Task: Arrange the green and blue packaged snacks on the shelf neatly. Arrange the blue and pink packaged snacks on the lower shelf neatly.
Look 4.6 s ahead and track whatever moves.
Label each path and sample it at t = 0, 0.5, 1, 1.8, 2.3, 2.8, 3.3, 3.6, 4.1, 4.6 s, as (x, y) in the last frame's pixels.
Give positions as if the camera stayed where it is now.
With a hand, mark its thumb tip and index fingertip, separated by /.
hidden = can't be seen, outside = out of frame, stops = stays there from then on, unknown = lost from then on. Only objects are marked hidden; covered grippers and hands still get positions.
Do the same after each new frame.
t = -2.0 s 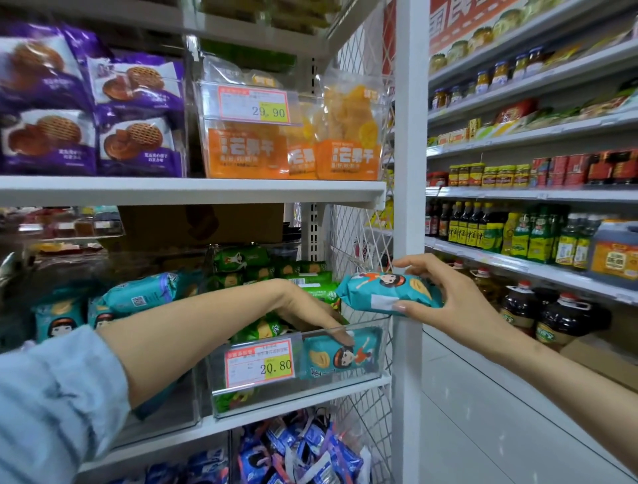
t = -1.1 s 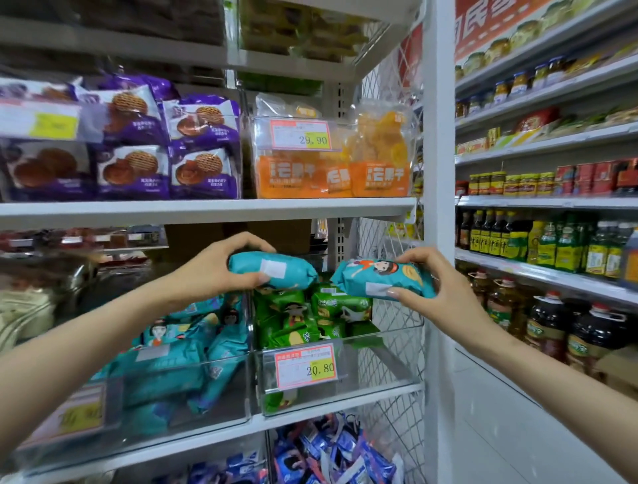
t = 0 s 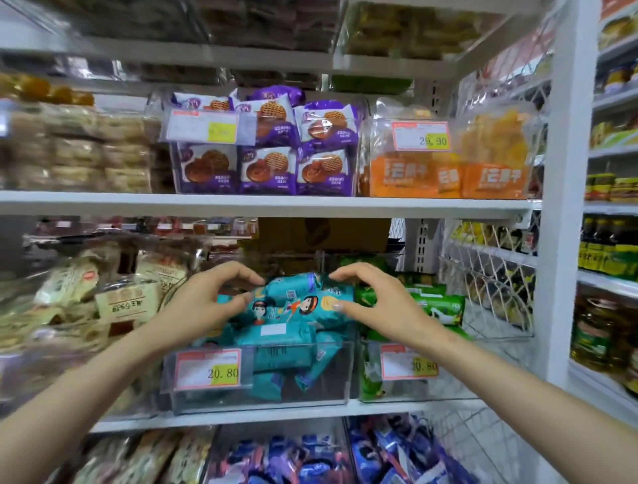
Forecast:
teal snack bag with cartoon girl: (239, 309) (216, 314) stops
blue and pink cookie packet: hidden hidden outside outside outside outside (356, 448) (373, 459) (371, 467) hidden
blue and pink cookie packet: hidden hidden outside outside outside (318, 467) (371, 434) (379, 452) (381, 452) hidden
left hand: (251, 296)/(264, 284) (249, 426)/(268, 414) outside outside/(269, 475) outside/(265, 466) outside outside outside outside/(311, 483) outside/(295, 466)
right hand: (333, 301)/(329, 277) (392, 426)/(380, 403) outside outside/(311, 471) outside/(307, 465) (325, 460)/(317, 453) (352, 454)/(371, 423) (369, 480)/(374, 439) (385, 465)/(381, 442) outside/(338, 469)

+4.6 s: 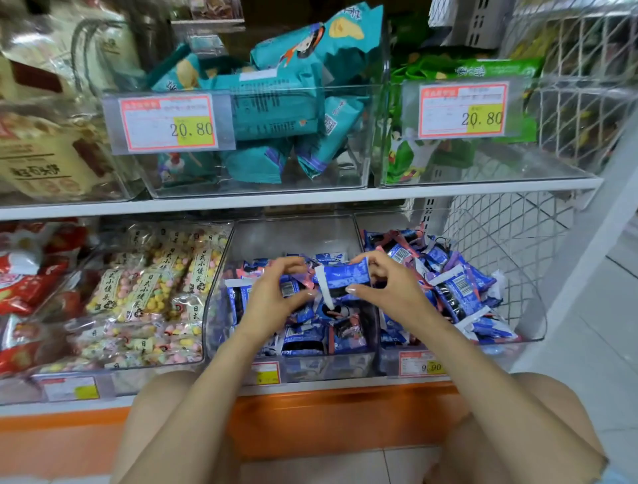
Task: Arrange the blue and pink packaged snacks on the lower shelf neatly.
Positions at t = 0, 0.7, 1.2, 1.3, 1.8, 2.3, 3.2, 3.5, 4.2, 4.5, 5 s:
blue and white cookie packet: (342, 278) (356, 269) (326, 258) (326, 258) (333, 239) stops
blue and white cookie packet: hidden (256, 288) (306, 276) (308, 276) (326, 246) hidden hidden hidden hidden hidden hidden
blue and pink cookie packet: hidden hidden hidden hidden (333, 271) (329, 256) (370, 243) (370, 237) (387, 241) (435, 234) (420, 242)
blue and pink cookie packet: hidden hidden hidden hidden hidden hidden (305, 262) (336, 256) (371, 254) (425, 244) (414, 247)
left hand: (318, 292)/(306, 262) (261, 294)/(254, 272) (307, 271)/(305, 263) (311, 271)/(308, 263) (333, 245)/(314, 228) (331, 264)/(322, 253) (313, 263)/(308, 253) (327, 258)/(327, 251) (345, 258)/(344, 250) (319, 263)/(320, 262) (340, 301)/(330, 280)
right hand: (347, 286)/(350, 263) (362, 275)/(371, 258) (334, 265)/(333, 245) (336, 263)/(333, 240) (363, 247)/(358, 238) (358, 252)/(355, 234) (366, 246)/(375, 236) (370, 245)/(376, 236) (369, 260)/(384, 238) (420, 248)/(442, 221) (436, 248)/(435, 232)

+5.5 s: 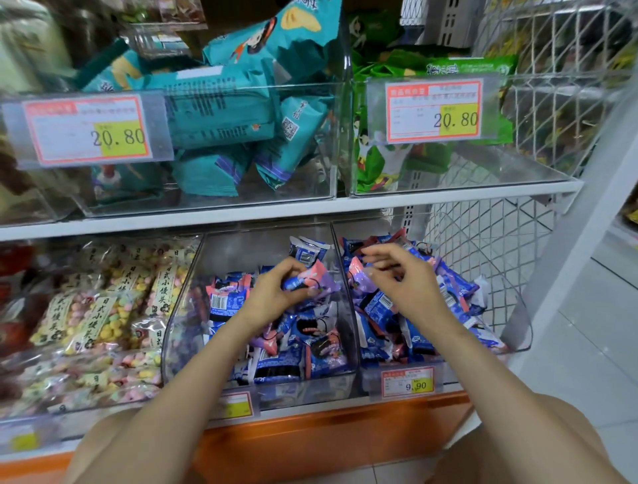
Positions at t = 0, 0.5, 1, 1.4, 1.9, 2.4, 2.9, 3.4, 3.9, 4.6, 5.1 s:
blue and pink cookie packet: (309, 280) (344, 269) (355, 260) (342, 257) (382, 256) (381, 256) (381, 258) hidden hidden hidden hidden
blue and pink cookie packet: (325, 351) (324, 353) (315, 293) (321, 271) (374, 264) (370, 266) (375, 270) hidden hidden hidden hidden
blue and pink cookie packet: (265, 341) (265, 341) (265, 341) (265, 341) (268, 329) (277, 320) (304, 302) (333, 275) (337, 261) (373, 252) (382, 256)
blue and pink cookie packet: (227, 300) (227, 300) (227, 300) (227, 300) (227, 300) (227, 300) (227, 300) (261, 302) (299, 275) (356, 262) (370, 266)
blue and pink cookie packet: hidden hidden hidden hidden hidden hidden hidden hidden (220, 302) (232, 300) (238, 299)
left hand: (316, 291)/(308, 277) (322, 341)/(310, 315) (305, 306)/(304, 286) (313, 284)/(308, 266) (283, 311)/(276, 303) (283, 332)/(284, 300) (300, 300)/(289, 253) (285, 320)/(273, 280) (315, 291)/(301, 248) (288, 289)/(269, 250) (246, 317)/(239, 278)
right hand: (365, 269)/(361, 253) (341, 278)/(347, 268) (353, 272)/(364, 267) (324, 290)/(339, 247) (382, 270)/(401, 241) (386, 268)/(398, 241) (321, 310)/(298, 271) (339, 284)/(349, 268) (335, 270)/(340, 265) (353, 265)/(376, 239) (369, 269)/(395, 239)

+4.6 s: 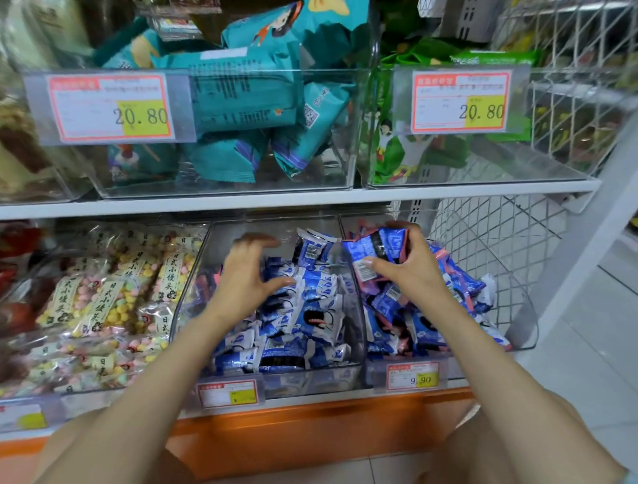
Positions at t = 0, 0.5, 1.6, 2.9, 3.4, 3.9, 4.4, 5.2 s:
blue and pink cookie packet: (367, 255) (378, 260) (380, 265) hidden hidden hidden hidden hidden
blue and pink cookie packet: (240, 289) (245, 288) (243, 272) (402, 227) (365, 221) (370, 227) hidden hidden
blue and white cookie packet: (450, 305) (450, 305) (450, 305) (474, 301) (464, 295) (498, 277) (484, 271) (313, 270)
blue and white cookie packet: hidden hidden hidden hidden hidden (413, 275) (415, 257) (286, 267)
left hand: (297, 280)/(278, 240) (252, 307)/(246, 268) (262, 284)/(242, 252) (412, 246)/(401, 203) (378, 227)/(349, 220) (427, 283)/(408, 261) (408, 263)/(410, 241) (313, 279)/(286, 240)
right hand: (363, 258)/(386, 233) (377, 263)/(404, 235) (407, 248)/(420, 225) (451, 306)/(447, 287) (437, 315)/(440, 273) (463, 293)/(483, 263) (459, 273)/(474, 240) (401, 324)/(394, 287)

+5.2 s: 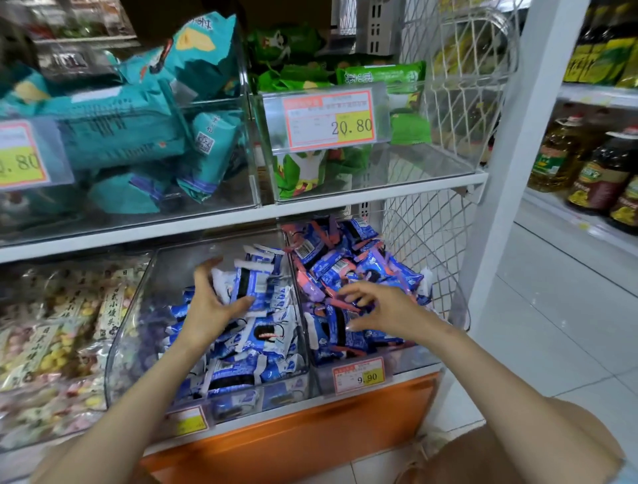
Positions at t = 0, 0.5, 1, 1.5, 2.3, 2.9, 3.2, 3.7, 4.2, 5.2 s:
blue and white cookie packet: (249, 286) (253, 295) (256, 303) stops
blue and pink cookie packet: (345, 325) (353, 324) (364, 264) hidden hidden hidden hidden (370, 271) stops
blue and white cookie packet: (317, 331) (317, 331) (327, 329) (365, 289) (408, 281) (354, 281) (290, 267) (239, 305) (231, 332) (231, 332)
blue and white cookie packet: hidden hidden hidden hidden hidden hidden hidden (427, 326) (427, 326) (418, 311)
left hand: (256, 294)/(225, 260) (304, 318)/(300, 291) (342, 343)/(333, 304) (363, 302)/(353, 262) (374, 326)/(372, 291) (360, 292)/(347, 244) (295, 269)/(283, 254) (253, 305)/(233, 281) (364, 299)/(362, 275) (413, 323)/(407, 289)
right hand: (343, 326)/(336, 291) (351, 341)/(371, 320) (384, 266)/(389, 236) (361, 284)/(361, 273) (406, 283)/(415, 260) (363, 289)/(370, 266) (373, 259)/(374, 247) (386, 272)/(383, 265) (428, 288)/(422, 282) (448, 315)/(439, 291)

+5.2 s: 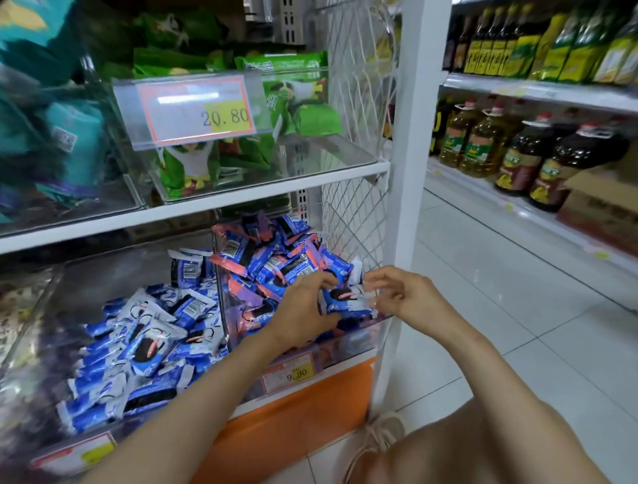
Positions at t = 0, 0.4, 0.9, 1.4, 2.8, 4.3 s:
blue and white cookie packet: (347, 301) (376, 304) (394, 299) (343, 297) (201, 307) (201, 307)
blue and white cookie packet: (341, 267) (345, 270) (349, 268) (299, 287) (158, 300) (159, 297)
left hand: (342, 314)/(336, 281) (344, 279)/(336, 258) (351, 278)/(354, 238) (294, 295)/(301, 273) (160, 311)/(153, 287) (304, 284)/(301, 271)
right hand: (372, 303)/(361, 280) (375, 324)/(369, 288) (388, 313)/(388, 286) (349, 317)/(344, 278) (314, 291)/(307, 271) (345, 307)/(329, 259)

